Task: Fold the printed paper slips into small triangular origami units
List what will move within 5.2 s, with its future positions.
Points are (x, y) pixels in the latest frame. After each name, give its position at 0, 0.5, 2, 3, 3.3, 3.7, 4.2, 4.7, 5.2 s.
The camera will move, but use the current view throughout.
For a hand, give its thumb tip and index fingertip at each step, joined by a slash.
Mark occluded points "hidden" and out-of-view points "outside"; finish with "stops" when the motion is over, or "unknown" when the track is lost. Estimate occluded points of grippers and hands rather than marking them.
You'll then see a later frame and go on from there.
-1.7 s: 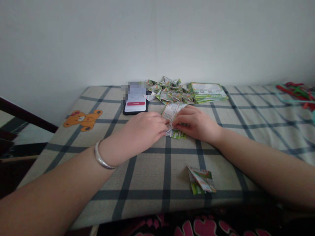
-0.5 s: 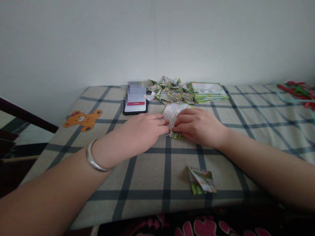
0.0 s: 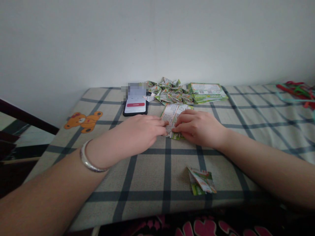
left hand: (156, 134)/(166, 136) (158, 134)/(164, 137) (164, 132)/(167, 133) (167, 127)/(170, 124) (168, 120)/(168, 117) (166, 121)/(173, 124) (165, 128)/(171, 130) (170, 135)/(167, 134) (166, 129)/(164, 131)
right hand: (181, 131)/(174, 133) (182, 130)/(178, 132) (184, 128)/(183, 129) (181, 128)/(181, 125) (179, 127)/(181, 124) (183, 124)/(179, 125) (181, 131)/(176, 131) (178, 137)/(173, 129) (181, 129)/(179, 129)

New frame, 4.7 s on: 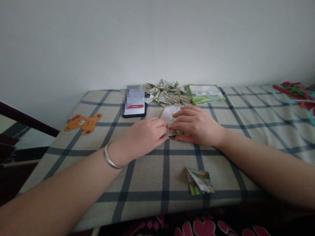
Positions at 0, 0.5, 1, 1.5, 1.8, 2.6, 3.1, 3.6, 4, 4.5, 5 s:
left hand: (168, 136)/(165, 136) (164, 131)/(162, 133) (163, 129)/(158, 133) (165, 127)/(159, 129) (165, 127)/(159, 129) (164, 128)/(165, 128) (165, 130)/(164, 129) (164, 130)/(164, 130) (164, 130)/(165, 130) (164, 134)/(163, 134) (161, 134)/(164, 133)
right hand: (176, 139)/(171, 131) (179, 131)/(177, 130) (177, 126)/(180, 128) (175, 124)/(181, 127) (174, 123)/(181, 127) (173, 124)/(180, 127) (173, 125)/(174, 125) (175, 129)/(172, 132) (175, 129)/(173, 133) (178, 129)/(179, 133) (180, 129)/(179, 132)

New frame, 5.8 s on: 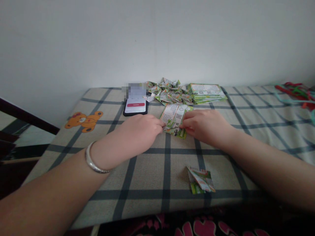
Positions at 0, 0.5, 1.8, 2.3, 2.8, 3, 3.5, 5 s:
left hand: (156, 131)/(163, 132) (161, 129)/(162, 131) (167, 121)/(168, 122) (168, 122)/(169, 119) (168, 121)/(172, 120) (167, 120)/(173, 119) (168, 126)/(175, 118) (168, 124)/(170, 117)
right hand: (187, 126)/(185, 130) (185, 127)/(182, 129) (179, 124)/(175, 122) (178, 126)/(174, 126) (176, 126)/(173, 124) (174, 126)/(173, 122) (174, 125)/(173, 121) (177, 121)/(174, 121)

